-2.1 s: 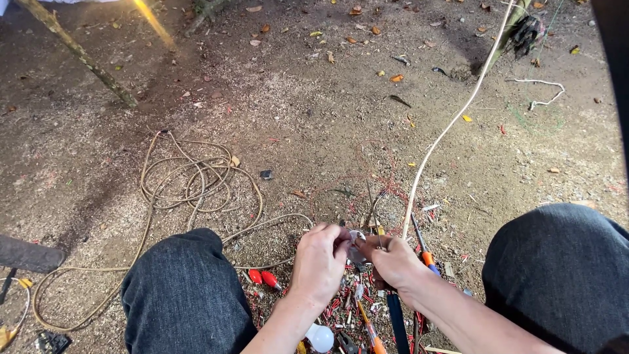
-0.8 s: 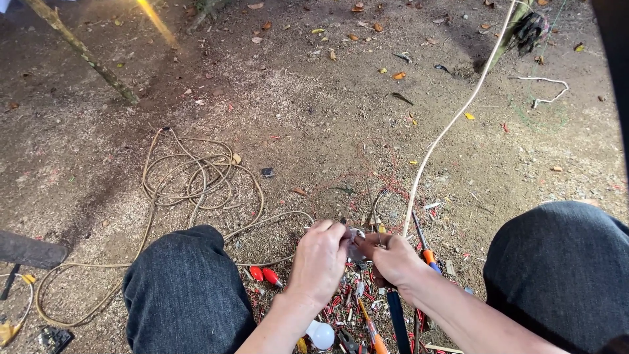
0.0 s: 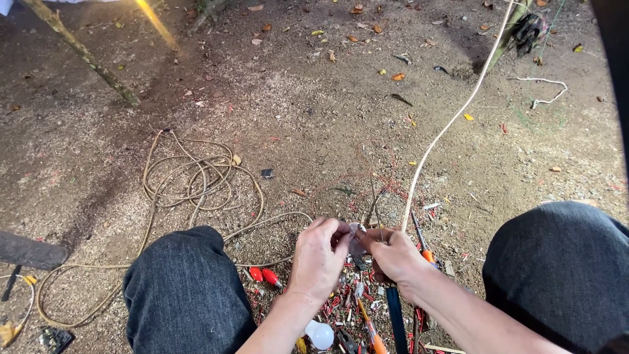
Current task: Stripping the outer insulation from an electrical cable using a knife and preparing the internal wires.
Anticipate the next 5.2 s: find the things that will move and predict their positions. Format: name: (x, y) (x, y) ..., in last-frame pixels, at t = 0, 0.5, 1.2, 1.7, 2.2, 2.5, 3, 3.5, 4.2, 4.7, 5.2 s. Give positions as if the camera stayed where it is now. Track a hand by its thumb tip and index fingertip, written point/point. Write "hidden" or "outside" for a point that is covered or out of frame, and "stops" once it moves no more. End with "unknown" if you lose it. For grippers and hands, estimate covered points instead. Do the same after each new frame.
knife with blue handle: (389, 283) (398, 245) (397, 256) (400, 270) (394, 252) (371, 223) (359, 229) (367, 220) (363, 225) (359, 227) (406, 229)
white plastic lamp socket: (356, 242) (360, 206) (354, 215) (349, 223) (347, 226) (345, 228) (343, 232) (345, 226) (337, 225) (335, 224) (342, 217)
white electrical cable: (439, 135) (442, 122) (437, 123) (436, 126) (432, 128) (430, 125) (425, 126) (429, 127) (423, 124) (421, 123) (430, 125)
left hand: (348, 239)/(351, 232) (330, 199)/(346, 210) (341, 206)/(358, 213) (340, 212)/(350, 218) (334, 212)/(347, 225) (334, 217)/(340, 229) (342, 226)/(338, 227) (339, 220)/(338, 229) (339, 221)/(340, 228) (340, 227)/(333, 227) (330, 208)/(342, 214)
right hand: (362, 242)/(362, 241) (367, 201)/(371, 212) (360, 212)/(371, 211) (356, 223)/(370, 219) (352, 225)/(365, 216) (353, 227)/(363, 219) (353, 232)/(358, 227) (358, 228)/(367, 220) (356, 229)/(365, 225) (354, 230)/(358, 227) (382, 199)/(383, 194)

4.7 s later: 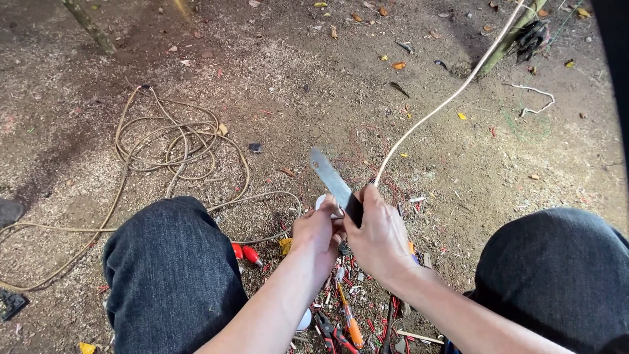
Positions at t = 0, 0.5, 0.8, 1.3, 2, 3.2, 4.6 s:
knife with blue handle: (355, 210) (401, 217) (397, 243) (389, 215) (372, 198) (371, 201) (364, 202)
white plastic lamp socket: (326, 206) (336, 199) (337, 198) (341, 199) (339, 197) (337, 200) (334, 200)
left hand: (332, 209)/(323, 209) (325, 189)/(335, 196) (325, 186)/(333, 192) (331, 189)/(335, 194) (331, 191)/(332, 200) (335, 193)/(335, 202) (333, 196)/(330, 203)
right hand: (350, 213)/(353, 211) (381, 185)/(381, 181) (370, 197)/(372, 194) (359, 203)/(360, 201) (352, 202)/(364, 197) (354, 203)/(358, 208) (349, 203)/(360, 206)

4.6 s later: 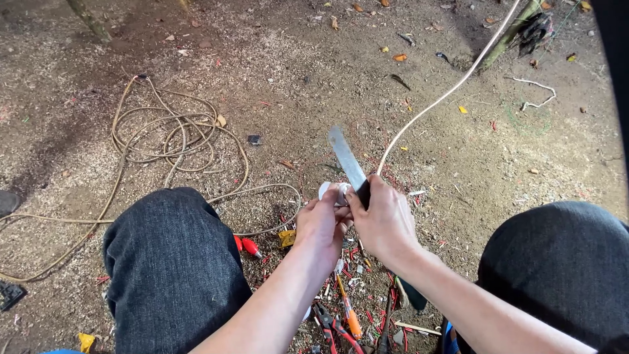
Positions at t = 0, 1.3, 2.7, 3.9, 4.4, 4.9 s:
knife with blue handle: (364, 195) (362, 198) (383, 213) (380, 201) (374, 203) (371, 205)

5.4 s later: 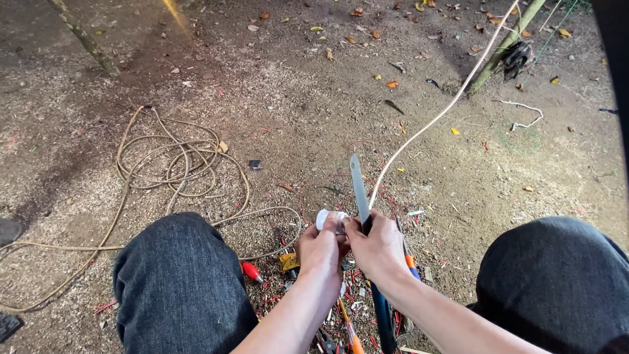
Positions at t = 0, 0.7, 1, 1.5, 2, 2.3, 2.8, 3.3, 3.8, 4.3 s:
knife with blue handle: (368, 228) (371, 229) (368, 229) (372, 222) (373, 219) stops
left hand: (330, 218)/(334, 222) (332, 216)/(330, 223) (334, 216)/(331, 222) (327, 213)/(322, 220) (329, 209)/(326, 215) stops
right hand: (349, 227)/(354, 234) (348, 223)/(350, 235) (349, 223)/(352, 236) (350, 223)/(347, 228) (353, 219)/(348, 221) (351, 220)/(347, 223) (353, 221)/(350, 223) stops

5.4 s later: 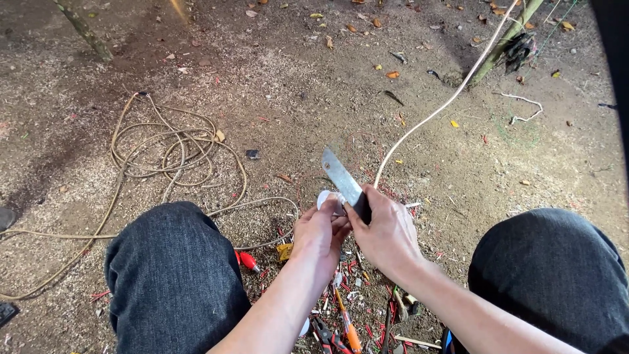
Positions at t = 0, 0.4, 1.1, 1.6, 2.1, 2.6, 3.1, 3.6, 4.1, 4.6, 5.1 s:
white plastic lamp socket: (330, 202) (330, 203) (329, 204) (334, 203) (335, 207) (333, 211) (334, 214) (333, 214) (327, 210) (331, 205) (331, 201)
left hand: (330, 198)/(329, 202) (330, 202)/(328, 205) (332, 204)/(332, 206) (333, 201)/(333, 205) (335, 202)/(333, 207) (337, 203)/(327, 214) (332, 208)/(335, 217) (330, 209)/(334, 218) (321, 206)/(326, 214) (327, 200)/(330, 207) (331, 200)/(321, 205)
right hand: (349, 205)/(361, 197) (351, 210)/(359, 201) (353, 213)/(356, 206) (350, 208)/(367, 201) (340, 204)/(366, 200) (339, 201)/(363, 200) (334, 207)/(355, 208) (340, 211)/(347, 219) (341, 217)/(338, 215) (348, 214)/(346, 213) (349, 209)/(366, 200)

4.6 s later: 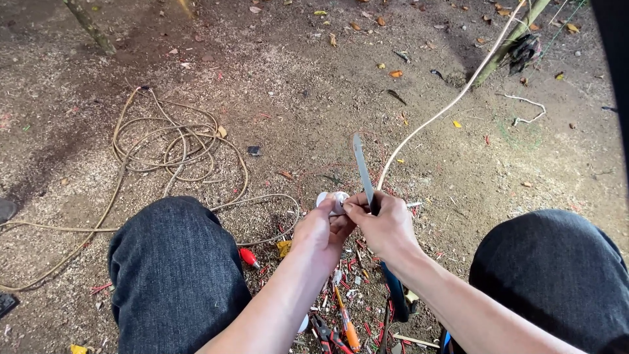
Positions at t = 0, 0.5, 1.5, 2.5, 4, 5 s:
knife with blue handle: (374, 206) (367, 207) (366, 208) (374, 222) (375, 203) (368, 203)
right hand: (349, 212)/(347, 210) (350, 206)/(368, 198) (346, 200)/(370, 192) (348, 202)/(347, 209) (355, 200)/(353, 205) (350, 203)/(355, 203)

